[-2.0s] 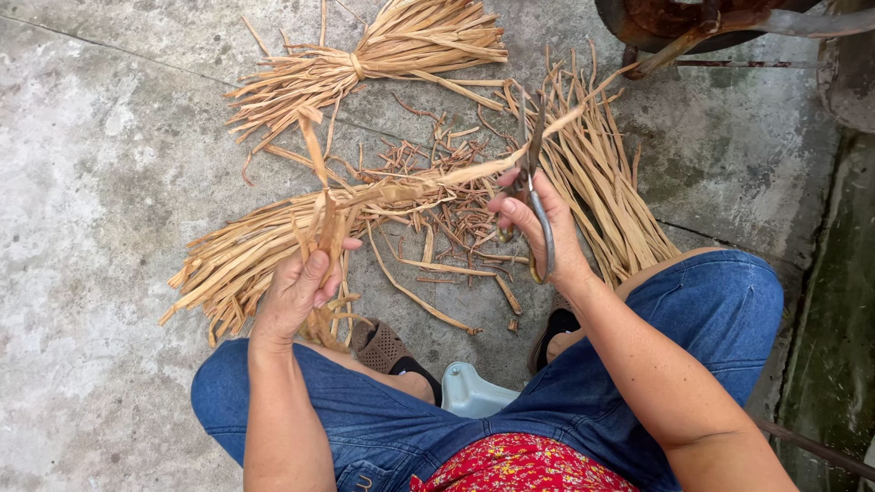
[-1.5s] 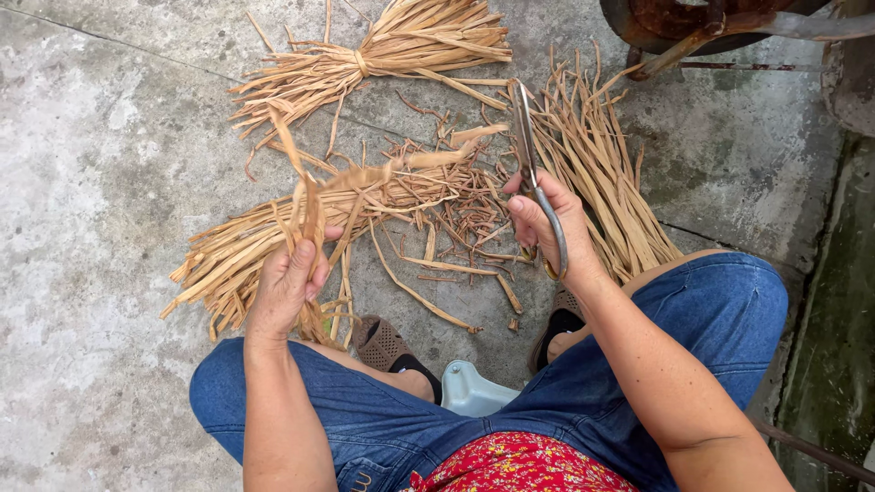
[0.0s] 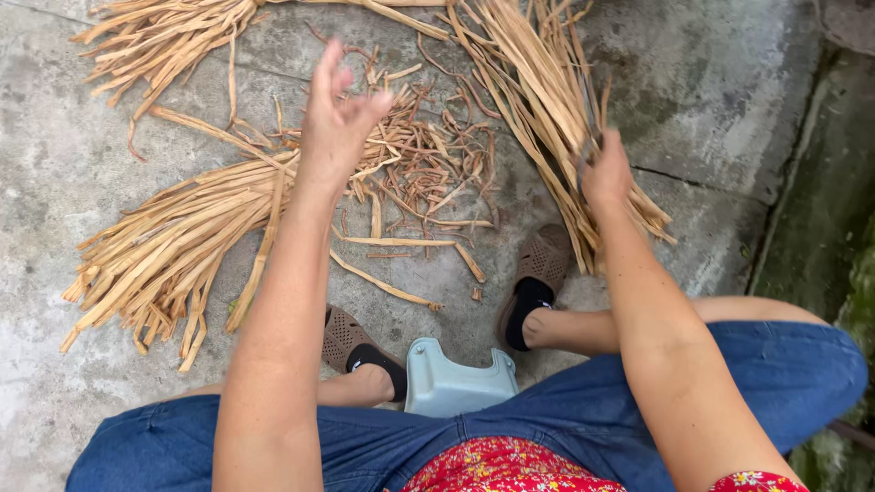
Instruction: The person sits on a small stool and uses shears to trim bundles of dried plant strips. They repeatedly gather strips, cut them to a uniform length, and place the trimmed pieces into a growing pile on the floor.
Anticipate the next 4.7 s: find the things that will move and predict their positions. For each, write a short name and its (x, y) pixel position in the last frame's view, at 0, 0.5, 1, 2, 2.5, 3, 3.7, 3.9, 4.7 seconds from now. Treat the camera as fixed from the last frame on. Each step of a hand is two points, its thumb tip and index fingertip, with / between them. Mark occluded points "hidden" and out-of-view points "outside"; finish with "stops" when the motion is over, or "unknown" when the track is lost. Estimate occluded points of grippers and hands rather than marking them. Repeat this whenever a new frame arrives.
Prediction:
metal shears: (591, 126) (625, 153) (651, 151) (478, 209) (452, 189) (389, 298) (421, 311) (436, 274) (393, 192)
few long dried plant strips: hidden (274, 213) (305, 230) (280, 171) (237, 151) (213, 196) (244, 188) (209, 213) (277, 164)
left hand: (390, 98)/(330, 44) (257, 256)/(231, 254) (325, 233)/(294, 233) (276, 185)/(268, 162) (220, 95)/(234, 98) (146, 140)/(175, 119) (108, 134)/(162, 104) (105, 136)/(183, 108) (272, 151)/(312, 172)
right hand: (583, 146)/(593, 125) (598, 138)/(642, 131) (624, 124)/(651, 139) (456, 209)/(469, 197) (425, 198)/(435, 180) (353, 328)/(363, 248) (398, 321)/(409, 298) (411, 295)/(432, 268) (386, 234)/(387, 168)

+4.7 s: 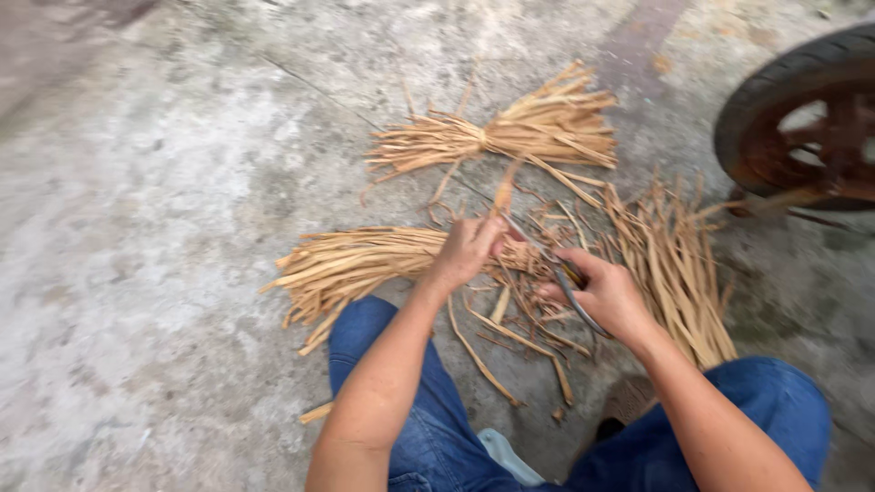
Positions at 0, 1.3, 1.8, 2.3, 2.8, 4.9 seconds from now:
metal shears: (558, 271) (557, 278) (598, 277) (596, 250) (512, 306) outside
few long dried plant strips: (489, 230) (480, 248) (488, 255) (479, 257) (475, 244) hidden
left hand: (498, 218)/(506, 242) (505, 232)/(505, 252) (510, 248)/(517, 264) (502, 249)/(513, 263) (457, 200)/(480, 206) (474, 263)/(471, 237)
right hand: (543, 294)/(558, 256) (536, 303)/(557, 270) (563, 277)/(573, 260) (568, 265)/(574, 253) (488, 316)/(497, 297) outside

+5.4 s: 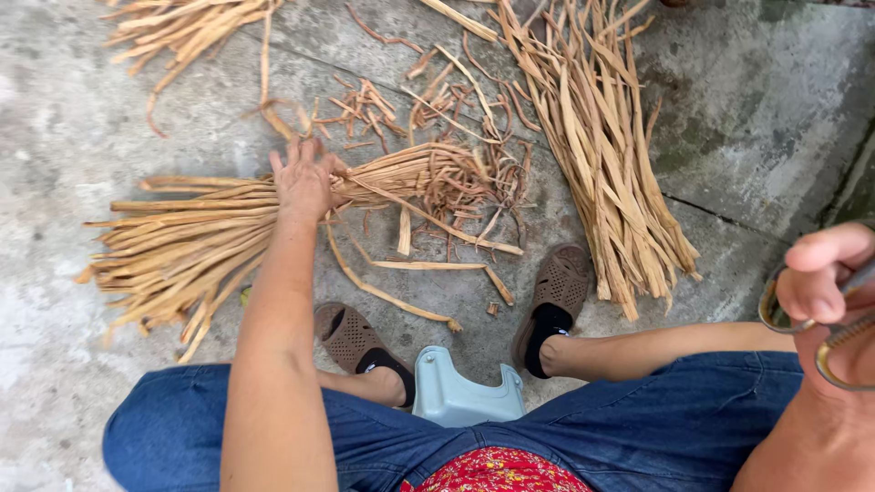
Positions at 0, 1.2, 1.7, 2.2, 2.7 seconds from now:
metal shears: (831, 307) (420, 229) (398, 257) (424, 246) (443, 236)
large tied bundle of dried plant strips: (280, 202) (373, 177) (288, 190) (268, 191) (288, 207)
left hand: (337, 195)/(327, 159) (338, 293)/(219, 193) (335, 219)/(281, 159) (299, 196)/(236, 129) (323, 210)/(282, 150)
right hand: outside/(826, 265) (366, 231)/(396, 172) (352, 278)/(372, 224) (361, 281)/(371, 253) (383, 285)/(396, 257)

